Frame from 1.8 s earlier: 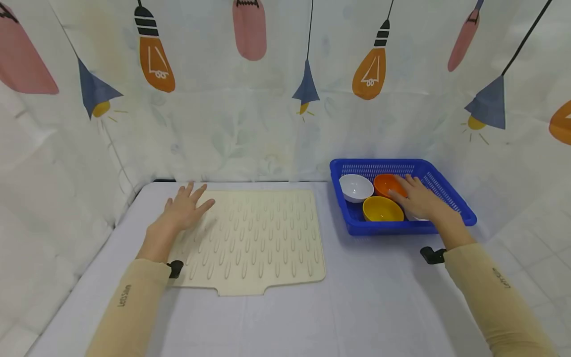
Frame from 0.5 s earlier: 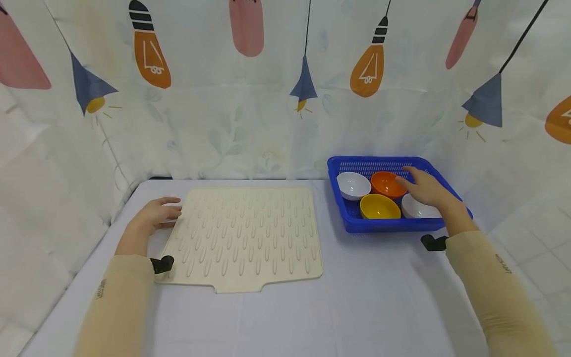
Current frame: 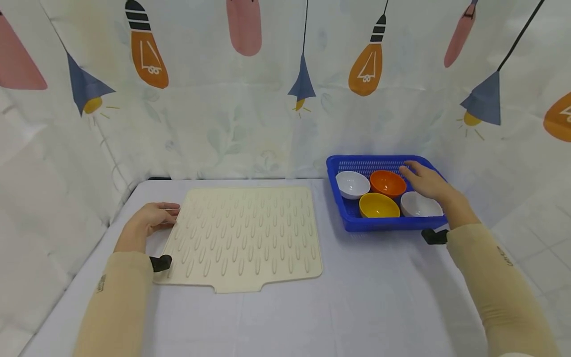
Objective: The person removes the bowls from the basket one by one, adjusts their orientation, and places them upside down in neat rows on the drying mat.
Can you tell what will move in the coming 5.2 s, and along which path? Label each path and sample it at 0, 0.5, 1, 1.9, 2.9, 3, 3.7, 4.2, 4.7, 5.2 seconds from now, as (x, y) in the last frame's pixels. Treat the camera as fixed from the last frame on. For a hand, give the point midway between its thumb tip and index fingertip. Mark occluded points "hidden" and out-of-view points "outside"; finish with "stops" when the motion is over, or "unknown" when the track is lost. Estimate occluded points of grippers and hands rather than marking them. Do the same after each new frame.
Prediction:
orange bowl: (387, 183) (387, 183) (387, 183) (387, 183) (387, 183) (387, 183) (387, 184) (388, 179) (386, 171) (378, 165)
right hand: (399, 164) (407, 162) (405, 164) (404, 171) (394, 177) unknown

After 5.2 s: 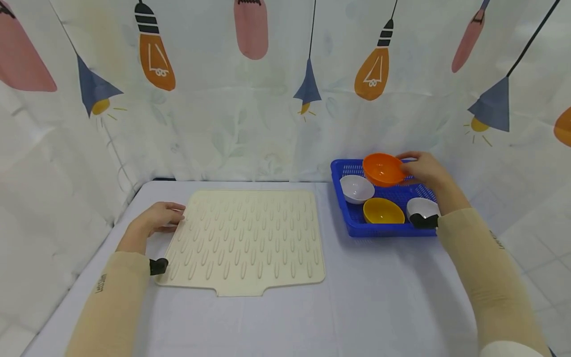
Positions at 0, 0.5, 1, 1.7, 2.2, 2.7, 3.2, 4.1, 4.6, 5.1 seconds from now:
orange bowl: (384, 170) (371, 170) (354, 177) (328, 191) (315, 196) (303, 203) (295, 209) (292, 211) (291, 211) (290, 218)
left hand: (171, 214) (172, 211) (172, 211) (180, 204) (199, 198) (228, 198) (256, 203) (267, 208) stops
right hand: (392, 163) (378, 163) (361, 169) (335, 185) (321, 190) (309, 197) (303, 203) (299, 206) (298, 199) (299, 200)

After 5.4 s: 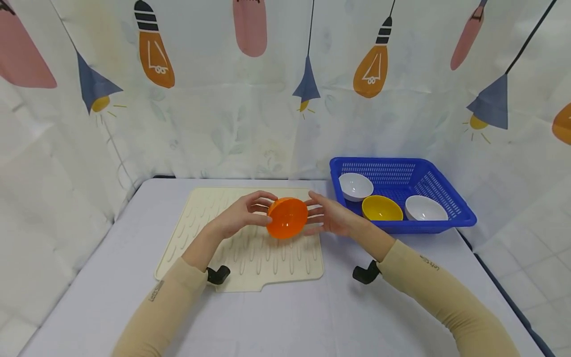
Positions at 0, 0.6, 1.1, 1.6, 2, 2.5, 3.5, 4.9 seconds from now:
left hand: (266, 211) (271, 222) (272, 228) (272, 235) (273, 235) (276, 238) (277, 232) (279, 226)
right hand: (296, 199) (296, 201) (296, 200) (293, 203) (290, 208) stops

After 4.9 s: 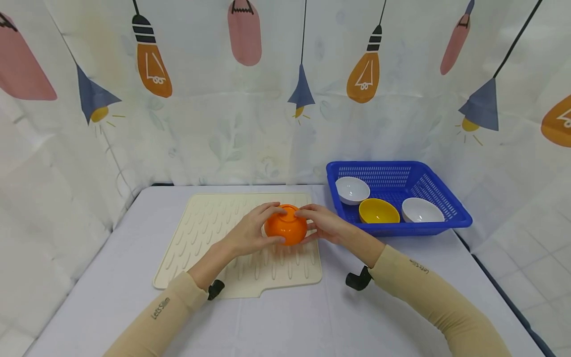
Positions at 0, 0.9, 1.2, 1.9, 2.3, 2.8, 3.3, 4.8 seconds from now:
orange bowl: (286, 224) (286, 222) (285, 222) (277, 222) (265, 220) (249, 215) (238, 213) (224, 213)
left hand: (276, 230) (274, 226) (272, 226) (265, 225) (254, 222) (235, 216) (222, 213) (211, 213)
right hand: (287, 214) (287, 219) (283, 218) (274, 224) (262, 223) (244, 217) (230, 215) (219, 213)

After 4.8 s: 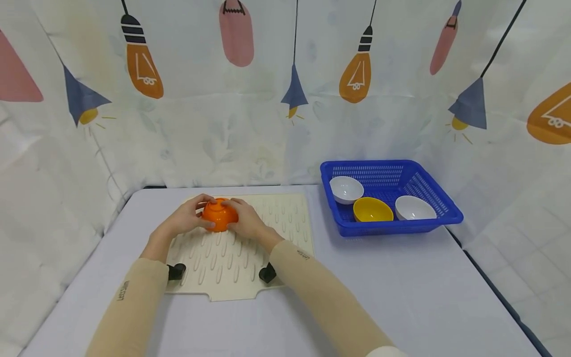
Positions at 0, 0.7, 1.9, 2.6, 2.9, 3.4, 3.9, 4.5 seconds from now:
left hand: (205, 215) (206, 214) (180, 208) (163, 211) (158, 215) (159, 221) (159, 230) (160, 230)
right hand: (213, 215) (224, 216) (248, 226) (266, 215) (275, 207) (288, 200) (300, 191) (322, 178)

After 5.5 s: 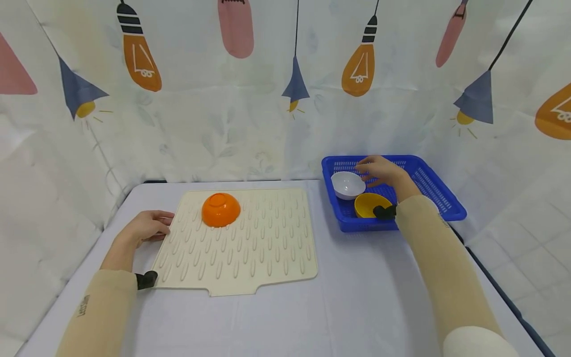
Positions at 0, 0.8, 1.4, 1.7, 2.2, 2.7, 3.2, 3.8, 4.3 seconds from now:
white bowl: (348, 185) (348, 185) (350, 185) (349, 184) (349, 183) (351, 179) (348, 173) (343, 169) (334, 177)
right hand: (349, 167) (350, 175) (353, 181) (353, 181) (354, 177) (355, 172) (352, 166) (347, 162) (336, 170)

